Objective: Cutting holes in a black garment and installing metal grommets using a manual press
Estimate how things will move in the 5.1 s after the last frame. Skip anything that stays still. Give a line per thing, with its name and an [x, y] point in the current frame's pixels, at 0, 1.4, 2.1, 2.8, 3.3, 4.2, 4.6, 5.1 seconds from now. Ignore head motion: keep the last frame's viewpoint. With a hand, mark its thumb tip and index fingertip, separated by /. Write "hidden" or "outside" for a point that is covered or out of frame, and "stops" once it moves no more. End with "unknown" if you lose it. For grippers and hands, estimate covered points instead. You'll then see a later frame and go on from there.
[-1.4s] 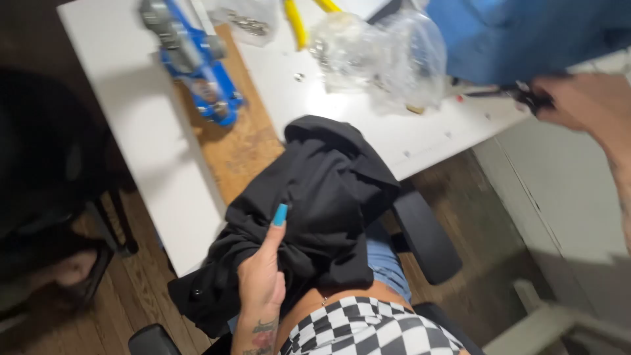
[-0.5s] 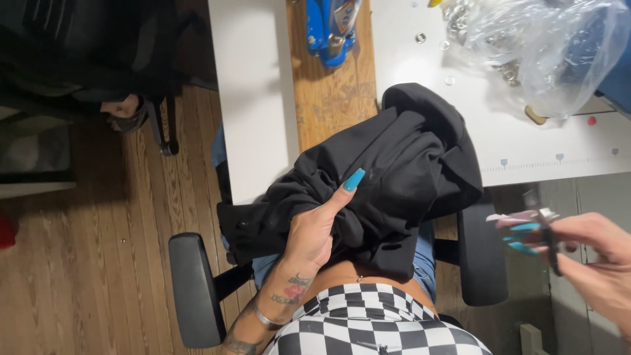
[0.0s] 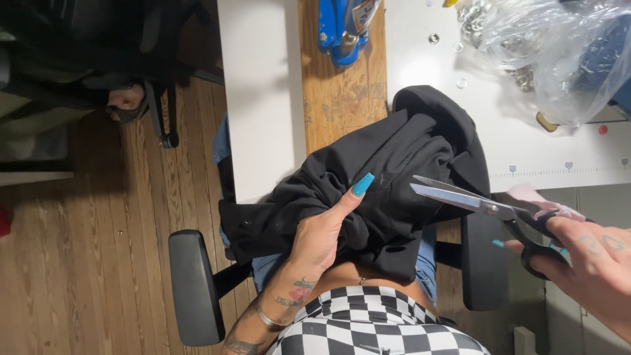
black garment: [380, 189] [380, 187] [378, 189] [380, 187] [387, 189] [397, 185] [400, 185] [407, 187]
black-handled scissors: [493, 209] [458, 200] [470, 196] [460, 194] [464, 200] [452, 221] [455, 223] [463, 224]
left hand: [366, 186]/[364, 176] [370, 185]/[359, 165] [363, 186]/[359, 165] [367, 185]/[364, 167] [376, 187]/[368, 160] [385, 191]/[375, 170] [391, 192]/[380, 169] [398, 192]/[383, 166]
right hand: [519, 250]/[548, 227] [507, 202]/[532, 255] [506, 233]/[526, 204] [503, 222]/[515, 201] [509, 197]/[526, 222] [480, 249]/[489, 248] [461, 249]/[488, 249] [478, 262]/[503, 245]

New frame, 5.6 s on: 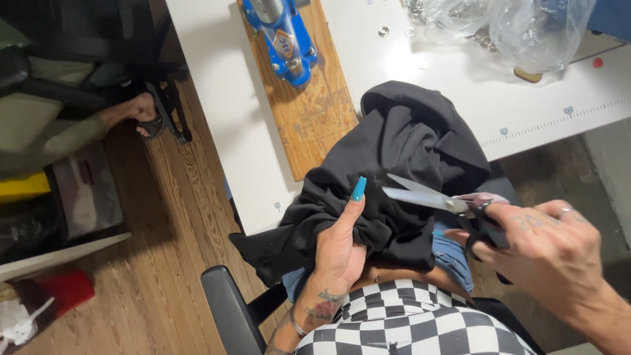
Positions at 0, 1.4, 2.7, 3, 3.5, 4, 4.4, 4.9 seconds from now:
black garment: [373, 184] [366, 192] [348, 202] [361, 200] [371, 188] [371, 195] [385, 188] [383, 189]
black-handled scissors: [456, 205] [452, 187] [466, 140] [450, 123] [481, 103] [488, 101] [492, 98] [490, 97]
left hand: [362, 196]/[358, 180] [357, 196]/[362, 182] [316, 217]/[319, 203] [340, 213]/[345, 205] [323, 200]/[333, 191] [329, 236]/[327, 211] [339, 232]/[348, 213] [356, 215]/[363, 211]
right hand: [452, 237]/[486, 203] [490, 208]/[499, 180] [444, 182]/[479, 151] [441, 158]/[469, 124] [461, 137]/[506, 102] [477, 146]/[510, 109] [472, 136]/[516, 100] [472, 136]/[513, 99]

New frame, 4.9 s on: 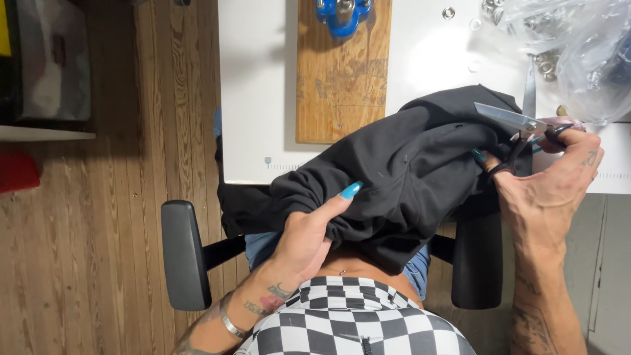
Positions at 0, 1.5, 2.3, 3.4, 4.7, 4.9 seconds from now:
black garment: [385, 182] [383, 177] [389, 176] [399, 182] stops
black-handled scissors: [530, 126] [490, 229] [456, 218] [450, 229] [460, 222] [485, 218]
left hand: [349, 199]/[356, 197] [352, 174]/[329, 193] [354, 177]/[332, 203] [370, 188]/[370, 173] [378, 191]/[376, 178] [371, 192]/[376, 183]
right hand: [493, 159]/[553, 137] [493, 259]/[531, 249] [491, 231]/[505, 232] [443, 246]/[493, 257] [439, 243]/[478, 246] [453, 241]/[488, 244]

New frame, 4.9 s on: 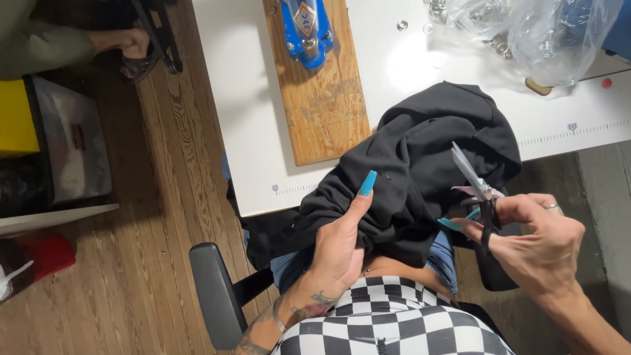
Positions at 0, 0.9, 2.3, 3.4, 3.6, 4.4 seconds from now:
black garment: [396, 177] [374, 185] [378, 174] [381, 177] [377, 174] [377, 188]
black-handled scissors: [484, 192] [499, 143] [427, 199] [447, 97] [498, 150] [400, 153]
left hand: [369, 190]/[374, 183] [330, 194]/[336, 183] [329, 193]/[335, 186] [340, 187]/[302, 227] [332, 179]/[334, 170] [331, 186]/[331, 172]
right hand: [461, 220]/[494, 215] [464, 179]/[483, 134] [443, 211]/[472, 201] [415, 122]/[472, 89] [448, 175]/[464, 103] [412, 142]/[407, 129]

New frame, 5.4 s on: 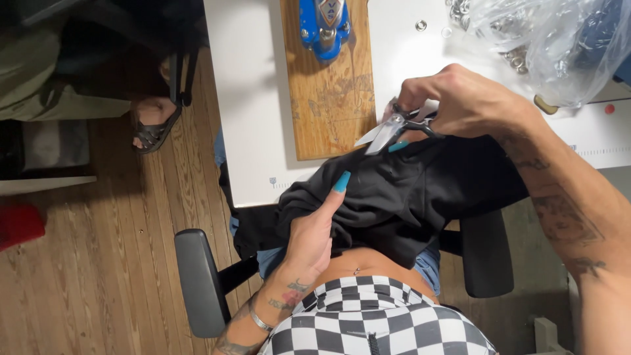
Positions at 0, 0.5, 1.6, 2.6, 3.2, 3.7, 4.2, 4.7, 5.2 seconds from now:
black garment: [394, 192] [397, 187] [395, 172] stops
black-handled scissors: [397, 121] [470, 105] [424, 201] [428, 193] [424, 192] [424, 188] [432, 187] [429, 181] [431, 181]
left hand: [345, 184]/[344, 180] [346, 178]/[351, 179] [340, 182]/[341, 177] [342, 185]/[308, 219] [346, 183]/[311, 220] [344, 184]/[307, 219] [341, 183]/[344, 183] [347, 186]/[317, 230] [346, 188]/[314, 233]
right hand: [408, 142]/[407, 111] [460, 99]/[479, 92] [438, 220]/[465, 201] [472, 207]/[482, 205] [464, 203]/[469, 190] [473, 192]/[472, 194] [455, 190]/[482, 192] [478, 168]/[484, 189] [477, 173]/[487, 197]

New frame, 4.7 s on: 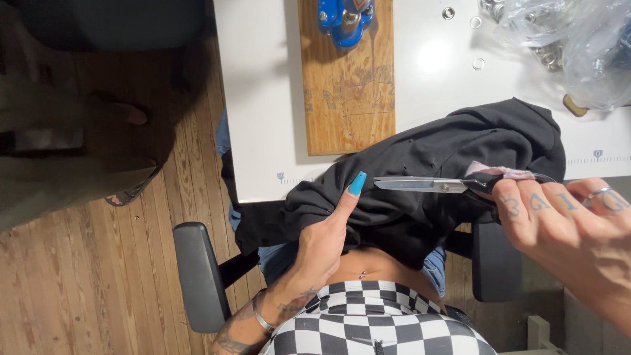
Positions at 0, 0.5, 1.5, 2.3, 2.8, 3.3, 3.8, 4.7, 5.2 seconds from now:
black garment: [414, 175] [414, 175] [419, 182] [426, 179] [417, 187] [410, 200] [398, 201] [404, 195] [410, 188]
black-handled scissors: [451, 185] [452, 185] [443, 213] [468, 207] [482, 197] [588, 113] [581, 120] [442, 221] [421, 210]
left hand: [360, 187]/[328, 233] [359, 188]/[324, 236] [368, 193]/[366, 167] [374, 189]/[372, 169] [361, 201]/[364, 185] [338, 194]/[341, 183] [340, 201]/[340, 184] [333, 199]/[334, 181] [337, 197]/[337, 176]
right hand: [507, 175]/[512, 197] [505, 179]/[513, 205] [463, 224]/[488, 243] [487, 214]/[510, 216] [474, 217]/[515, 218] [545, 145]/[509, 101] [541, 156]/[513, 107] [458, 234]/[494, 233] [469, 227]/[465, 211]

